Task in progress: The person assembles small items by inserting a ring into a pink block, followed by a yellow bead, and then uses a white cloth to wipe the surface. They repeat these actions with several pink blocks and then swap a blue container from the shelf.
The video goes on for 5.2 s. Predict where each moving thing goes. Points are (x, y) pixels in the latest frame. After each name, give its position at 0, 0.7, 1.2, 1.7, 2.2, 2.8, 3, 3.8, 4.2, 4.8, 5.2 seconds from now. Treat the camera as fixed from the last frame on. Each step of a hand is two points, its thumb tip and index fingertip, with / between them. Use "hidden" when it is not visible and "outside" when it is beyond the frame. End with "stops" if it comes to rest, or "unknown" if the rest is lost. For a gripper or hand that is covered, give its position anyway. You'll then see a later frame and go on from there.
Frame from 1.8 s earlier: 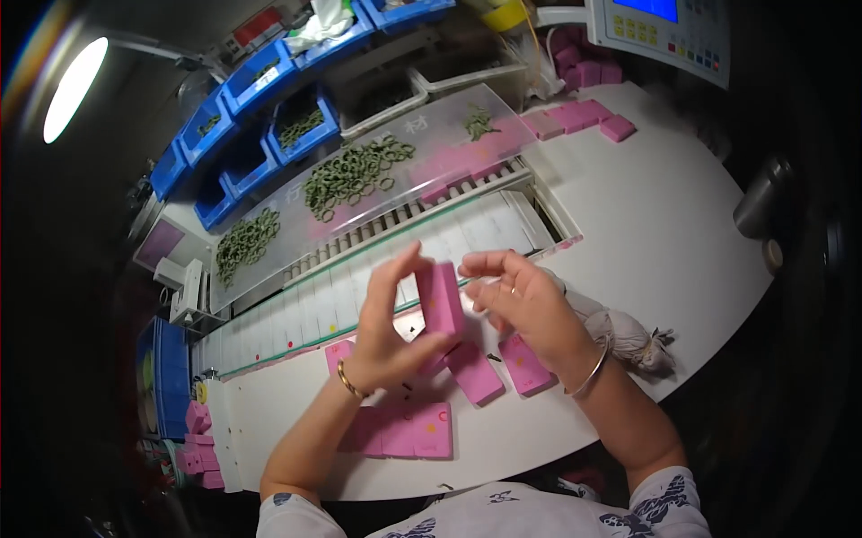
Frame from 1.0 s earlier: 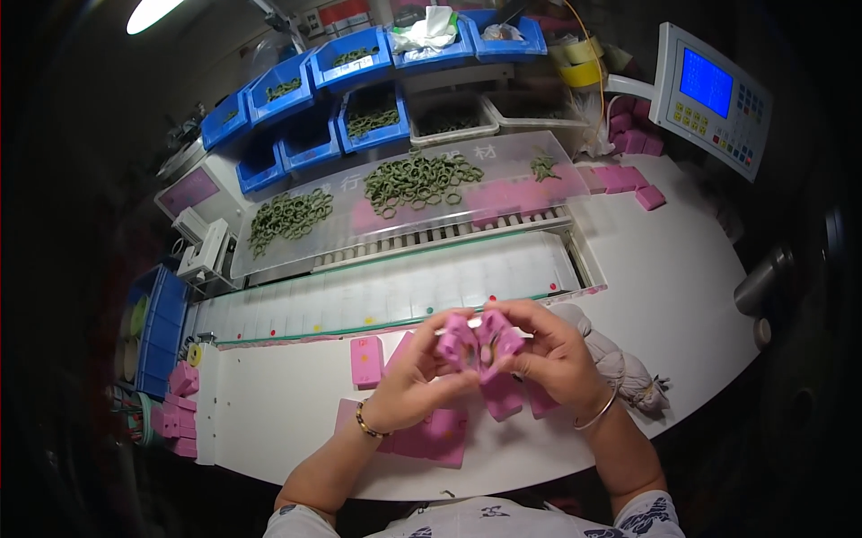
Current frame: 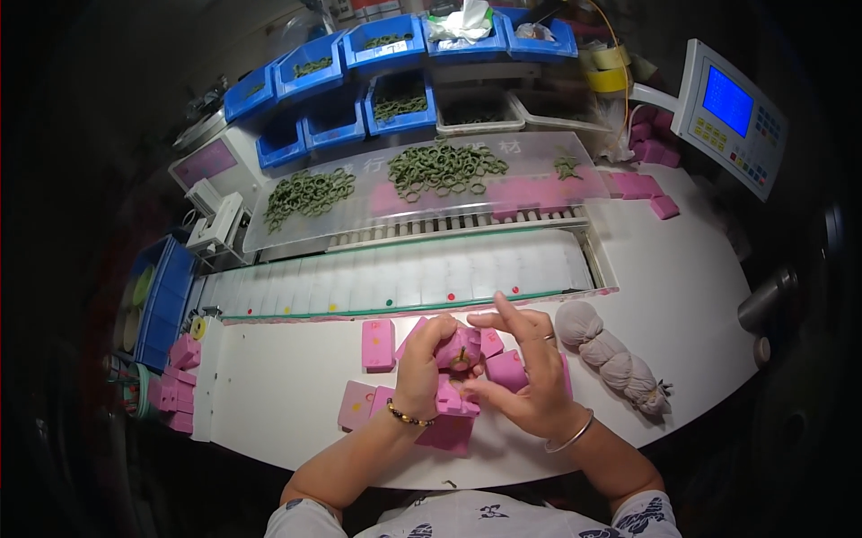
pink rubber mold: (458, 369) (462, 375) (444, 357) (471, 400) (475, 378) (476, 392) (463, 400) (317, 194) (462, 353) (490, 314) (461, 327)
green wax ring: (461, 359) (477, 350) (491, 343) (482, 338) (487, 351) (502, 351) (494, 344) hidden hidden hidden hidden
left hand: (449, 319)/(459, 345) (447, 328)/(447, 314) (412, 289)/(438, 306) (485, 356)/(487, 350) (474, 351)/(482, 341) (488, 358)/(487, 348) (482, 361)/(482, 357) (315, 155)/(320, 157) (460, 294)/(463, 316) (463, 287)/(499, 295) (444, 275)/(486, 298)
right hand: (465, 387)/(492, 297) (478, 377)/(474, 341) (505, 372)/(504, 372) (498, 369)/(497, 368) (504, 353)/(510, 320) (503, 360)/(504, 344) (503, 347)/(503, 320) (510, 341)/(511, 316) (465, 385)/(451, 361) (494, 358)/(481, 338) (547, 369)/(536, 332)

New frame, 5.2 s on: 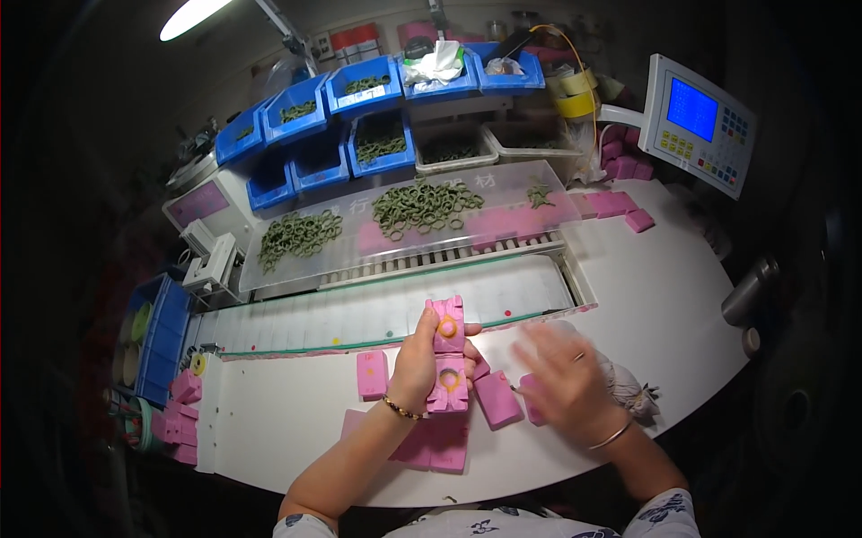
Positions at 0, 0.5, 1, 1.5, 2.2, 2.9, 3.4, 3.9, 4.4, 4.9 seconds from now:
pink rubber mold: (448, 354) (467, 372) (433, 389) (403, 407) (355, 375) (338, 366) (332, 394) (346, 320) (276, 322) (213, 322)
white cloth powder pouch: (617, 383) (567, 309) (504, 332) (474, 345) (478, 355) (569, 333) (595, 355) stops
left hand: (429, 306)/(470, 325) (461, 326)/(498, 334) (441, 326)/(478, 342) (427, 323)/(466, 336) (349, 333)/(392, 313) (385, 322)/(411, 323) (431, 360)/(427, 339) (376, 330)/(358, 312) (330, 307)/(300, 286) (432, 241)/(423, 241)
right hand: (532, 386)/(518, 352) (570, 340)/(552, 302) (522, 355)/(496, 321) (506, 359)/(476, 325) (506, 381)/(473, 349) (581, 340)/(559, 315) (462, 369)/(464, 347) (456, 364)/(463, 310) (470, 354)/(478, 308) (474, 351)/(479, 309)

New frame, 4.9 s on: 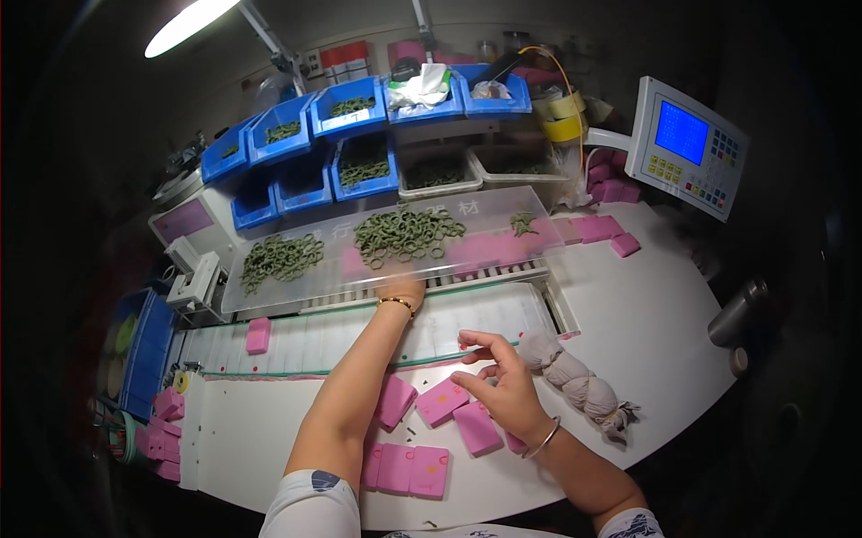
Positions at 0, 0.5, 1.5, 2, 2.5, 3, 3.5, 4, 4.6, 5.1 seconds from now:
pink rubber mold: hidden (450, 327) (436, 373) (424, 417) (419, 422) (417, 422) (404, 412) (430, 443) (428, 433) (433, 443)
green wax ring: hidden hidden (445, 372) (424, 399) (429, 392) (435, 385) (441, 377) (437, 384) (433, 381) (444, 397)
left hand: (416, 265)/(407, 265) (452, 347)/(435, 315) (442, 401)/(416, 353) (407, 368)/(434, 382) (408, 380)/(408, 380) (401, 378)/(403, 372) (369, 357)/(396, 374) (436, 399)/(441, 394) (428, 395)/(431, 387) (437, 406)/(441, 400)
right hand: (455, 379)/(461, 338) (478, 355)/(498, 314) (462, 373)/(462, 328) (429, 430)/(426, 361) (431, 415)/(428, 367) (432, 421)/(421, 400) (456, 399)/(455, 395) (448, 414)/(445, 412) (444, 400)/(442, 383) (453, 402)/(444, 395)

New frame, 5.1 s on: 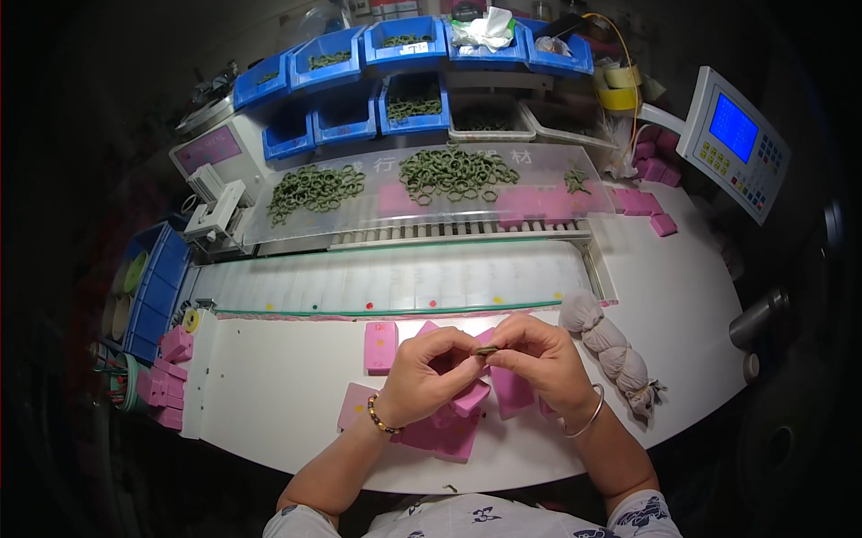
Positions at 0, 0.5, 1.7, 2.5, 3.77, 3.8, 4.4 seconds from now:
left hand: (476, 360)/(480, 354) (483, 364)/(489, 358) (485, 363)/(481, 369) (471, 351)/(471, 340) stops
right hand: (495, 357)/(487, 348) (498, 353)/(489, 340) (491, 349)/(484, 334) (492, 350)/(490, 337) (600, 281)/(609, 277) (606, 279)/(616, 275) (574, 309)/(578, 303)

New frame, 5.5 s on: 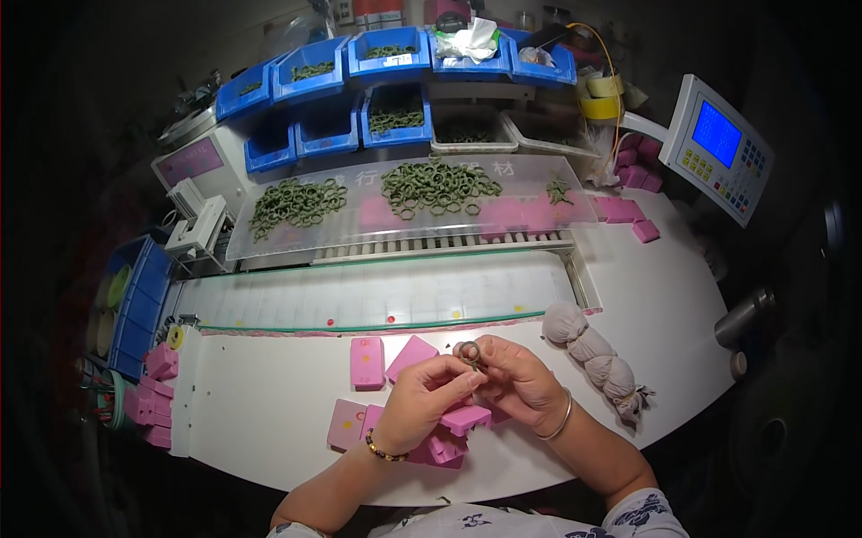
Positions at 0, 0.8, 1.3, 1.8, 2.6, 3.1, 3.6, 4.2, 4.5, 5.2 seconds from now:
white cloth powder pouch: (594, 356) (594, 356) (594, 356) (594, 356) (576, 294) (535, 295) (534, 293) (458, 406) (445, 398) (555, 343)
pink rubber mold: (459, 428) (268, 222) (447, 382) (453, 356) (465, 376) (462, 379) (442, 379) (409, 381) (399, 394) (348, 345)
green wax ring: (469, 352) (262, 147) hidden hidden hidden hidden hidden hidden hidden hidden
left hand: (473, 378)/(483, 377) (293, 175)/(299, 178) (449, 301)/(462, 319) (419, 298)/(469, 318) (443, 319)/(480, 325) (430, 314)/(469, 324) (407, 316)/(447, 326) (369, 337)/(412, 311) (365, 353)/(402, 307) (325, 303)/(366, 300)
right hand: (488, 344)/(471, 352) (490, 342)/(477, 333) (447, 409)/(436, 381) (459, 399)/(433, 381) (580, 330)/(568, 285) (547, 317)/(528, 276) (548, 319)/(531, 270) (490, 416)/(444, 396) (468, 418)/(426, 394) (563, 353)/(533, 324)

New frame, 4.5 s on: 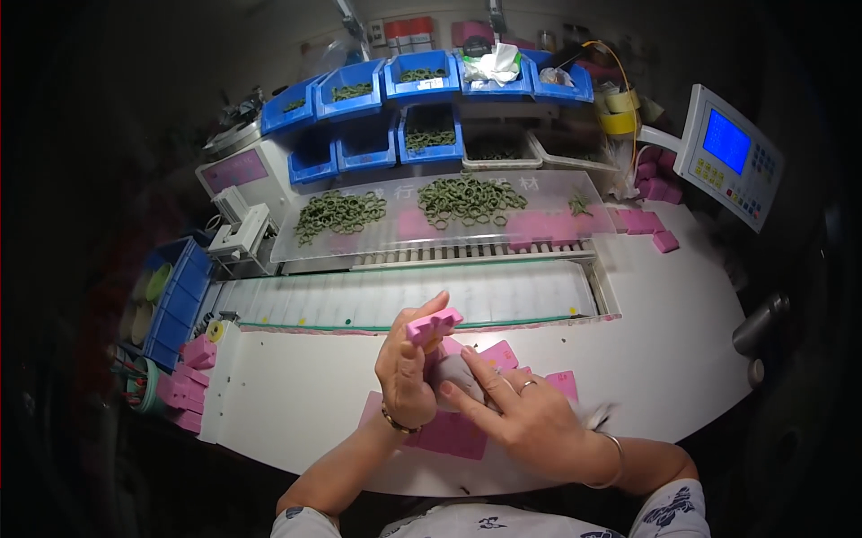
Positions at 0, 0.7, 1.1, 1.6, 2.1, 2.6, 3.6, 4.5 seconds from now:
white cloth powder pouch: (469, 385) (571, 344) (612, 358) stops
pink rubber mold: (435, 335) (390, 326) (457, 341) (483, 349) (474, 353) (482, 352) (341, 290) (314, 282)
left hand: (400, 343)/(434, 306) (364, 303)/(401, 303) (438, 324)/(451, 320) (477, 368)/(474, 345) (481, 365)/(469, 339) (477, 367)/(476, 346) (359, 303)/(338, 297) (470, 249)/(453, 245)
right hand: (489, 410)/(452, 384) (579, 357)/(552, 328) (538, 355)/(527, 315) (494, 368)/(501, 347) (484, 375)/(486, 346) (498, 369)/(502, 341) (492, 349)/(493, 314) (504, 347)/(507, 316)

